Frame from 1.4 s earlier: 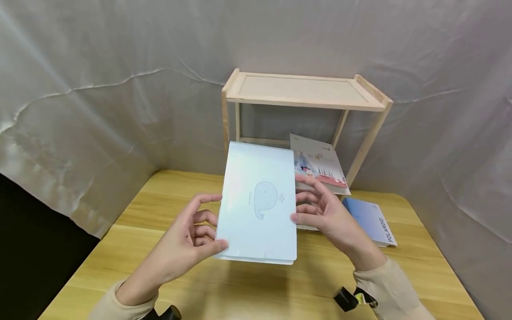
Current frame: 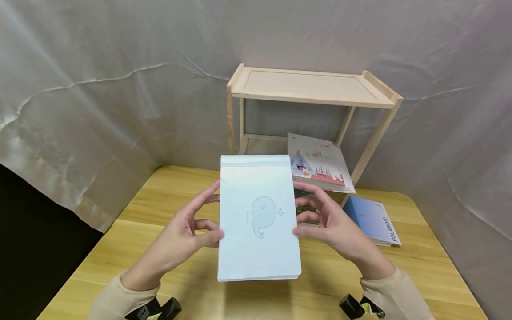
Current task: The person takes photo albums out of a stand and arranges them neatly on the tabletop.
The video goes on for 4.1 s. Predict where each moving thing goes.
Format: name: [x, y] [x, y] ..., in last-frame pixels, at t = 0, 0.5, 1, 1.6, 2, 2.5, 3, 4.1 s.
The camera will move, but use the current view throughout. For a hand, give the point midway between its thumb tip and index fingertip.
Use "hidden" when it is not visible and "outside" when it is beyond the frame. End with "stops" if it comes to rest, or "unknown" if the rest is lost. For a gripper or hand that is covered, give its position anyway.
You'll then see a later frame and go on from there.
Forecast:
pale blue album with a whale drawing: [258, 215] [260, 230] [272, 246] [288, 256] [298, 259] [314, 260] [333, 268] [375, 281]
left hand: [224, 208] [228, 212] [238, 225] [254, 232] [266, 233] [283, 236] [304, 245] [348, 261]
right hand: [294, 208] [296, 211] [307, 224] [324, 235] [333, 237] [345, 240] [361, 249] [398, 265]

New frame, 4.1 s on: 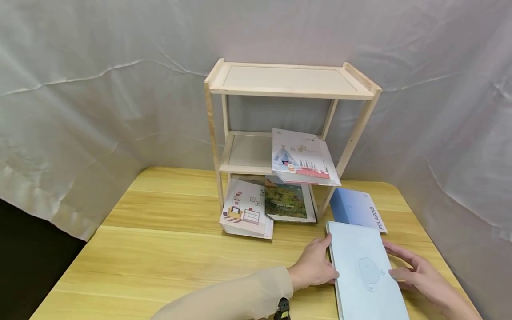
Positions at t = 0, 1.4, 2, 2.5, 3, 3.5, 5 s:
left hand: [337, 253] [339, 248] [342, 250] [342, 249] [341, 248] [341, 247] [275, 187]
right hand: [384, 254] [389, 252] [387, 250] [386, 249] [386, 249] [386, 249] [360, 197]

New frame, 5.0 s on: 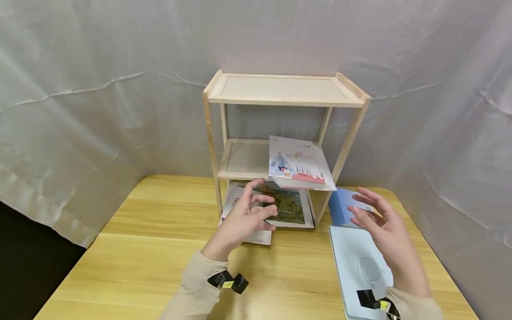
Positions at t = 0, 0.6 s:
left hand: [272, 191] [273, 175]
right hand: [354, 200] [338, 195]

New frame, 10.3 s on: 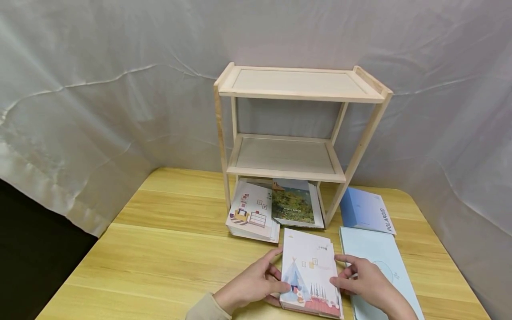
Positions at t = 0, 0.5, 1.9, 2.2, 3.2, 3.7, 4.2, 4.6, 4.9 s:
album with a green landscape painting cover: [296, 203] [296, 203] [296, 203] [296, 203] [296, 203] [296, 203] [288, 211] stops
left hand: [290, 267] [290, 270] [290, 271] [287, 268] [276, 240] [276, 216] [274, 201] [275, 199] [275, 196]
right hand: [333, 267] [333, 270] [333, 269] [333, 267] [327, 253] [318, 226] [311, 213] [304, 208] [302, 206]

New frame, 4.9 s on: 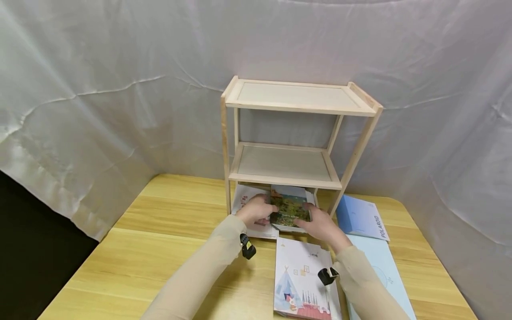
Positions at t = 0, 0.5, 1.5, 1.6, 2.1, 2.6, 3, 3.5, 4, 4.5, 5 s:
album with a green landscape painting cover: [292, 208] [291, 208] [291, 207] [291, 207] [292, 205] [291, 205] [289, 205] [287, 205] [284, 205] [281, 206] [277, 207]

